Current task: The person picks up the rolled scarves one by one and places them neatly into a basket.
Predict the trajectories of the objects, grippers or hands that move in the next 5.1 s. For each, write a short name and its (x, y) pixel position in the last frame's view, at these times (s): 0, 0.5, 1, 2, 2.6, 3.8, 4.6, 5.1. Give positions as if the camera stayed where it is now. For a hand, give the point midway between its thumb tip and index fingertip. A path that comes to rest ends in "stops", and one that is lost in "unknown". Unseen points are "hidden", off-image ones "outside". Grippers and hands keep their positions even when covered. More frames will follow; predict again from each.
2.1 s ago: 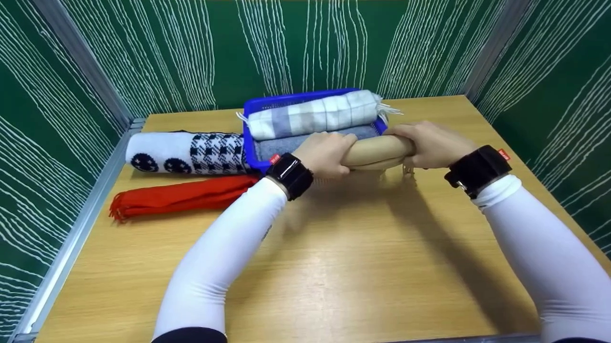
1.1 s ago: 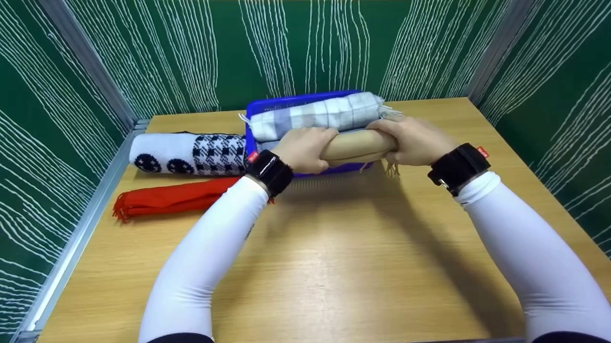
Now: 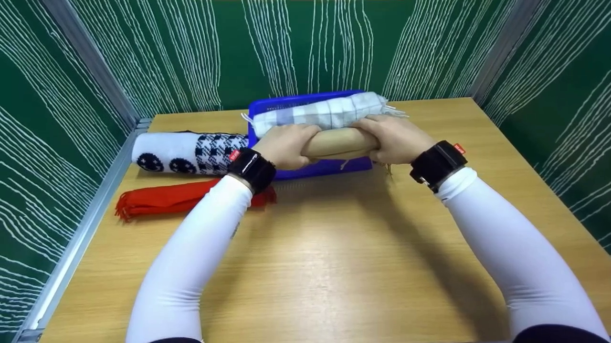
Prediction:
left hand: (330, 148) (321, 143) (317, 145) (311, 141) (313, 141) (312, 141) (292, 136) (280, 139)
right hand: (373, 140) (366, 140) (363, 140) (360, 137) (357, 137) (357, 138) (341, 132) (330, 136)

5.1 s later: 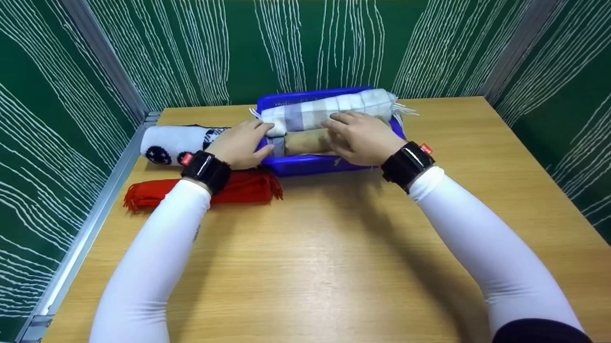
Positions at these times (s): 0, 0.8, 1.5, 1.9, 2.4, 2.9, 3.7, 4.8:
left hand: (287, 135) (264, 141) (243, 149) (234, 153) (222, 158) (210, 165) (200, 177) (193, 187)
right hand: (338, 132) (314, 144) (303, 149) (294, 153) (283, 158) (273, 166) (261, 178) (250, 192)

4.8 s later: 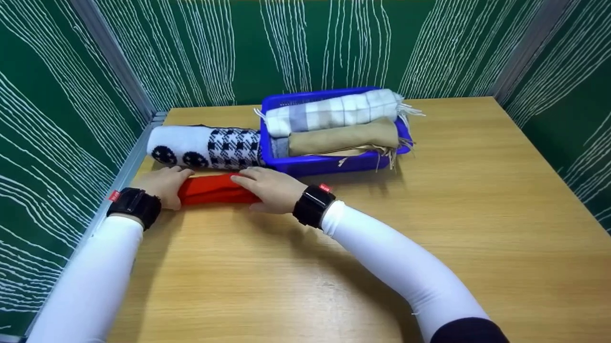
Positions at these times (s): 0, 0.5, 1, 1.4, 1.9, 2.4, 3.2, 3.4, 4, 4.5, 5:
rolled red scarf: (209, 189) (209, 189) (210, 188) (210, 188) (210, 189) (211, 191) (209, 187) (207, 184) (205, 175) (209, 165) (210, 157)
left hand: (197, 186) (198, 187) (195, 190) (196, 191) (196, 192) (196, 191) (194, 186) (192, 183) (187, 171) (190, 162) (189, 155)
right hand: (253, 193) (255, 191) (259, 189) (262, 185) (265, 183) (265, 186) (264, 185) (263, 182) (262, 172) (268, 164) (269, 156)

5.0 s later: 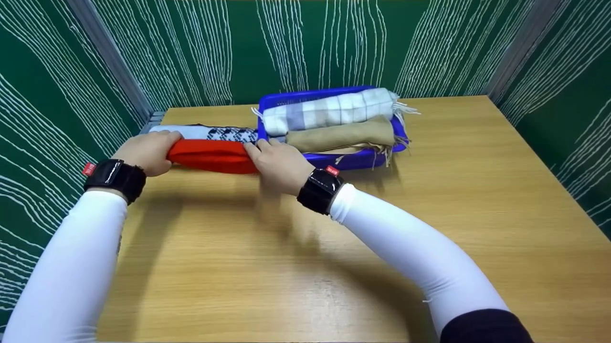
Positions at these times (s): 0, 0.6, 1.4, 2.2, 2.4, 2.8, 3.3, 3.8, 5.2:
rolled red scarf: (208, 155) (217, 144) (239, 131) (258, 121) (266, 118) (278, 115) (291, 110) (302, 102) (317, 83)
left hand: (187, 154) (196, 144) (210, 136) (226, 125) (233, 122) (245, 119) (257, 114) (268, 106) (285, 89)
right hand: (267, 154) (275, 141) (301, 130) (321, 114) (328, 110) (340, 108) (348, 106) (360, 100) (380, 70)

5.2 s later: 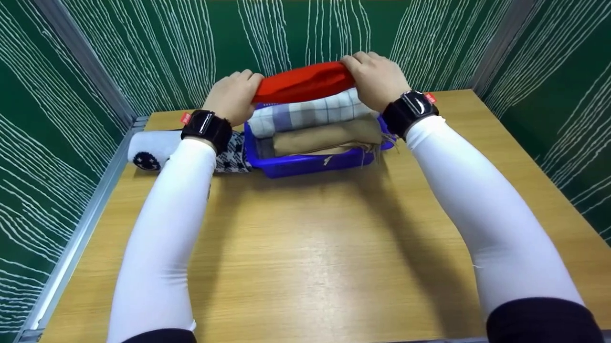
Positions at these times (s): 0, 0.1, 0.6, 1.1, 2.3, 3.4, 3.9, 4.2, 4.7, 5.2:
rolled red scarf: (303, 83) (303, 84) (306, 80) (308, 78) (310, 91) stops
left hand: (270, 90) (271, 90) (274, 85) (278, 83) (284, 93) (279, 92) (279, 99) (281, 107) (285, 111) (282, 104)
right hand: (365, 68) (365, 68) (365, 65) (366, 63) (365, 80) (364, 79) (363, 91) (361, 94) (357, 95) (357, 89)

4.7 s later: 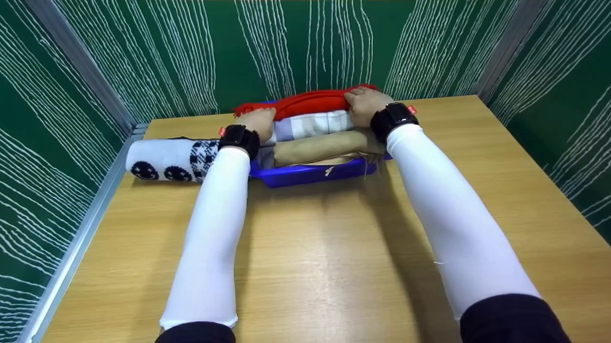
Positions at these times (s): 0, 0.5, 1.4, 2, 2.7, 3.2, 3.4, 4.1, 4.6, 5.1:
left hand: (285, 119) (282, 111) (276, 109) (265, 112) (252, 123) (247, 129) (244, 132) (222, 145) (206, 150) (196, 154)
right hand: (360, 102) (359, 95) (364, 89) (355, 92) (337, 99) (326, 107) (321, 111) (302, 128) (290, 140) (281, 152)

